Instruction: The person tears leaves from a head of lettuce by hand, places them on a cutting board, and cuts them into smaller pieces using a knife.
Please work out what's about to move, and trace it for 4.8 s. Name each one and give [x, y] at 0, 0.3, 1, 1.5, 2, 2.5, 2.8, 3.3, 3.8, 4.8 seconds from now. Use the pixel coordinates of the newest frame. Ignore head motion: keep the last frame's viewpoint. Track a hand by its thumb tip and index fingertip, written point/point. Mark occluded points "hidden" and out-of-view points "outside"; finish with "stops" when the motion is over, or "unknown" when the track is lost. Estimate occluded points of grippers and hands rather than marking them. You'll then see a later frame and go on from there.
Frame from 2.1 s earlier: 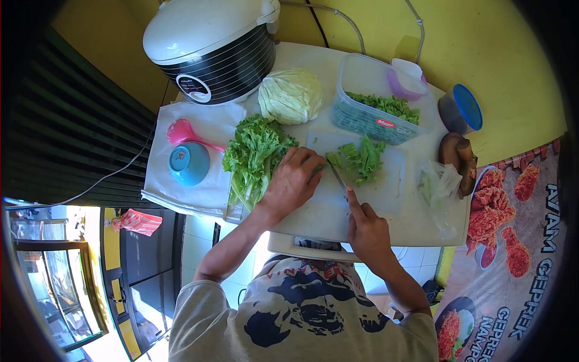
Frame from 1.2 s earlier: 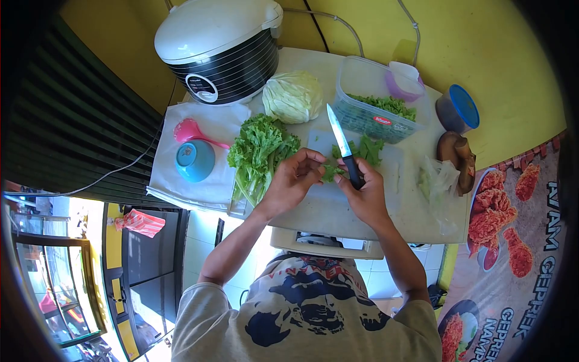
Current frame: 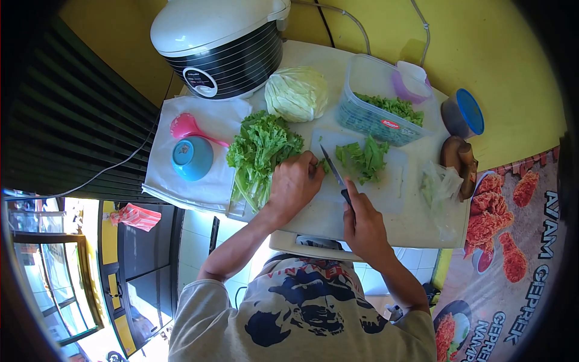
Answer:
black-handled kitchen knife: [340, 180] [341, 192] [334, 179] [343, 180] [345, 189] [338, 195] [340, 194] [340, 195] [356, 189] [376, 179]
leafy green lettuce piece: [324, 167] [324, 164] [324, 161] [325, 167] [326, 168] [326, 169] [324, 171] [318, 174] [334, 166] [358, 168]
left hand: [320, 167]/[312, 166] [318, 169]/[309, 169] [317, 167]/[312, 162] [317, 171]/[316, 162] [319, 167]/[317, 156] [319, 174]/[315, 166] [316, 174]/[314, 165] [310, 175]/[308, 170] [331, 177]/[331, 149] [350, 179]/[353, 168]
right hand: [347, 210]/[347, 180] [349, 224]/[348, 193] [345, 212]/[341, 179] [350, 213]/[349, 181] [353, 221]/[353, 191] [346, 227]/[346, 196] [350, 229]/[347, 197] [353, 228]/[347, 197] [362, 221]/[364, 192] [378, 206]/[384, 179]

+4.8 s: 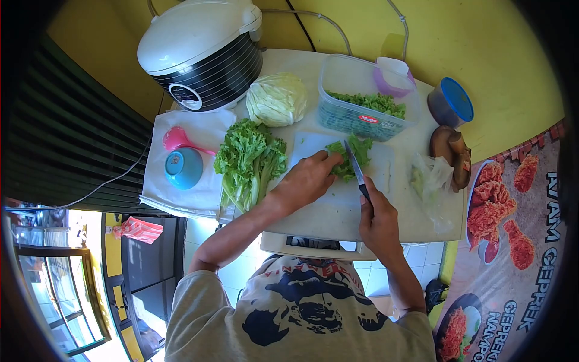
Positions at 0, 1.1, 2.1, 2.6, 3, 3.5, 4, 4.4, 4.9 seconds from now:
black-handled kitchen knife: [359, 175] [363, 170] [352, 155] [347, 148] [341, 143] [328, 167] [327, 182] [328, 182] [327, 194]
small pale green lettuce piece: hidden hidden [336, 172] [329, 175] [322, 171] [317, 169] stops
left hand: [333, 177]/[336, 166] [348, 76]/[347, 66] [334, 180]/[334, 170] [319, 181]/[320, 175] [314, 175]/[311, 172] [310, 171]/[303, 168] stops
right hand: [364, 202]/[366, 175] [367, 192]/[370, 167] [339, 186]/[347, 168] [337, 178]/[337, 167] [328, 175]/[332, 162] [335, 198]/[335, 164] [339, 220]/[334, 183] [339, 215]/[335, 179] [338, 227]/[333, 194]

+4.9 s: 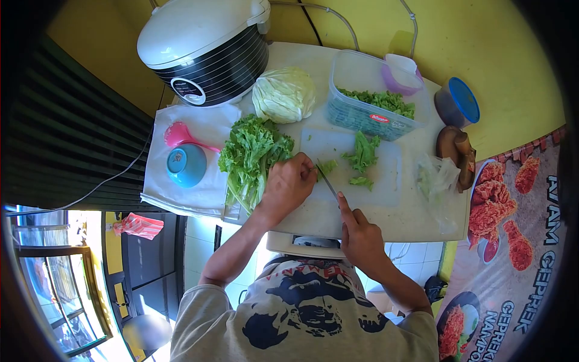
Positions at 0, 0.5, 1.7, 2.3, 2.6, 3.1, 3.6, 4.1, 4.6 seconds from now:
black-handled kitchen knife: [335, 194] [330, 188] [343, 188] [347, 189] [344, 188] [356, 177] [375, 170] [387, 168] [375, 185]
small pale green lettuce piece: [325, 167] [325, 168] [322, 170] [322, 168] [325, 165] [328, 166] [338, 152] hidden hidden
left hand: [314, 171]/[308, 168] [313, 171]/[307, 169] [311, 175]/[317, 165] [317, 175]/[317, 167] [317, 174]/[313, 168] [327, 172]/[332, 157] [336, 154]/[344, 147] [347, 92]/[350, 84] [330, 116]/[332, 106]
right hand: [345, 227]/[341, 194] [344, 225]/[338, 190] [356, 218]/[350, 188] [360, 221]/[355, 190] [356, 217]/[351, 187] [363, 206]/[364, 177] [376, 194]/[382, 168] [383, 192]/[390, 174] [370, 189]/[380, 176]

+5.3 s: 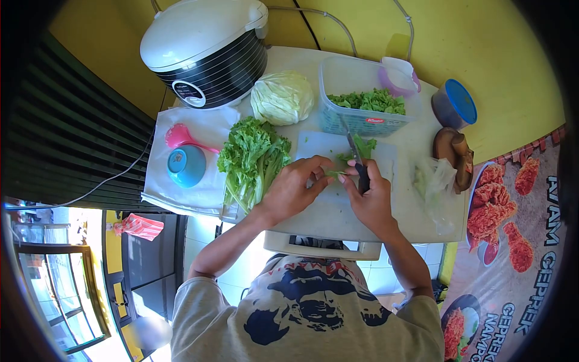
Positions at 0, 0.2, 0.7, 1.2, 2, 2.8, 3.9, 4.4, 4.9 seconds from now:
black-handled kitchen knife: [356, 154] [335, 164] [339, 185] [341, 185] [339, 185] [336, 183] stops
narrow lettuce stem piece: [336, 173] [326, 172] [318, 167] [323, 162] [323, 161] [324, 161] [319, 166] [321, 166] [314, 171]
left hand: [328, 181]/[329, 168] [319, 177]/[320, 167] [316, 172]/[316, 163] [315, 169]/[318, 158] [316, 170]/[317, 166] [314, 170]/[317, 165] [310, 174]/[311, 168] [311, 174]/[311, 168] [307, 174]/[305, 158]
right hand: [342, 178]/[352, 161] [336, 177]/[342, 157] [350, 219]/[345, 188] [352, 219]/[348, 188] [349, 217]/[346, 185] [348, 221]/[343, 186] stops

